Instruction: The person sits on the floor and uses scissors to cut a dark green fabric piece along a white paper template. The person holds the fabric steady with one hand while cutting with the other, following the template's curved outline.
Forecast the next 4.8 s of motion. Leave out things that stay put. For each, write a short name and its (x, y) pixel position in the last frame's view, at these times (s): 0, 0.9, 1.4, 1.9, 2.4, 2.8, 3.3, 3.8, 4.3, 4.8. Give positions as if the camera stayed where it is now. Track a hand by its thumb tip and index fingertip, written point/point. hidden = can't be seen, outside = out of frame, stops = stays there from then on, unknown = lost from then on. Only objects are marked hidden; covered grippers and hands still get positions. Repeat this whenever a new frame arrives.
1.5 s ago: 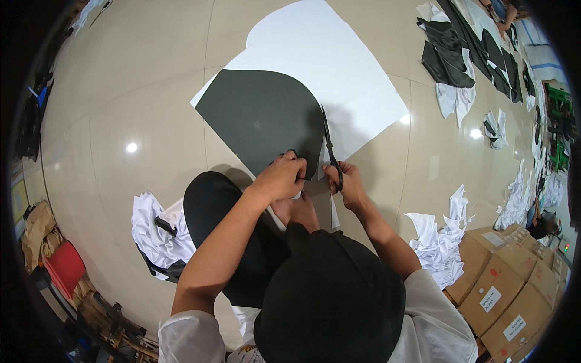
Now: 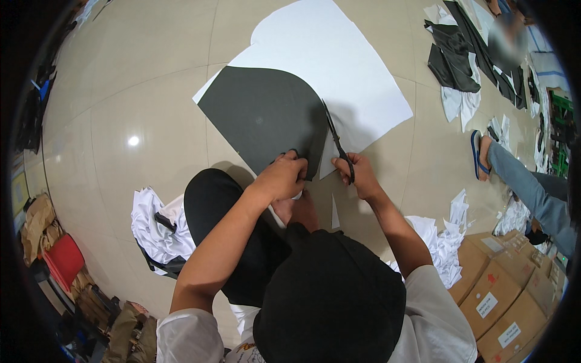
black-handled scissors: (337, 141) (339, 137) (336, 126) (337, 127) (340, 127) (337, 120) (336, 117) (342, 121) (390, 78) (403, 148)
dark green fabric piece: (265, 115) (264, 114) (265, 115) (264, 115) (264, 115) (264, 115) (263, 115) (264, 115) (263, 117) (288, 118)
large white sheet: (334, 69) (334, 69) (334, 69) (334, 69) (334, 69) (334, 69) (334, 69) (334, 69) (330, 74) (361, 109)
left hand: (299, 183)/(300, 175) (298, 185)/(300, 177) (298, 185)/(299, 177) (298, 185)/(299, 177) (298, 185)/(299, 178) (297, 186)/(300, 178) (298, 185)/(300, 178) (297, 185)/(299, 178) (307, 158)/(298, 143) (280, 158)/(291, 100)
right hand: (333, 160)/(339, 168) (337, 159)/(342, 166) (336, 148)/(343, 156) (337, 149)/(344, 155) (342, 149)/(353, 156) (338, 140)/(351, 148) (340, 140)/(353, 147) (348, 145)/(360, 148) (381, 96)/(397, 94) (390, 158)/(411, 154)

